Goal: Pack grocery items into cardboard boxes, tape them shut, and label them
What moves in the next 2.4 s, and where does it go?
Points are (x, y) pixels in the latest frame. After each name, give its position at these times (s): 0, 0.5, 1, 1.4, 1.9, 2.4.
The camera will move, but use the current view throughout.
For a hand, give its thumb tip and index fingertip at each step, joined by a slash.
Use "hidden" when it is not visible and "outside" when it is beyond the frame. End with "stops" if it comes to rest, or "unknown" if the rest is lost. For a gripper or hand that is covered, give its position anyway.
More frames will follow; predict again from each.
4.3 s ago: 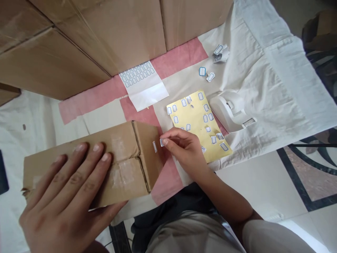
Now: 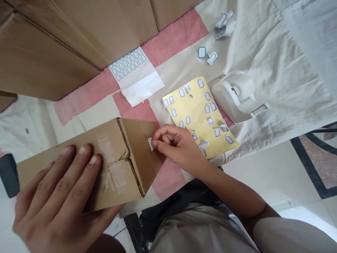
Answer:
small brown cardboard box: (92, 167) (95, 166) (89, 179) (89, 179) (91, 178) (89, 176)
right hand: (152, 144)/(156, 145) (165, 165)/(149, 147) (207, 184)/(194, 174) (195, 215)/(183, 208) (116, 186)/(106, 173) (121, 180)/(125, 180)

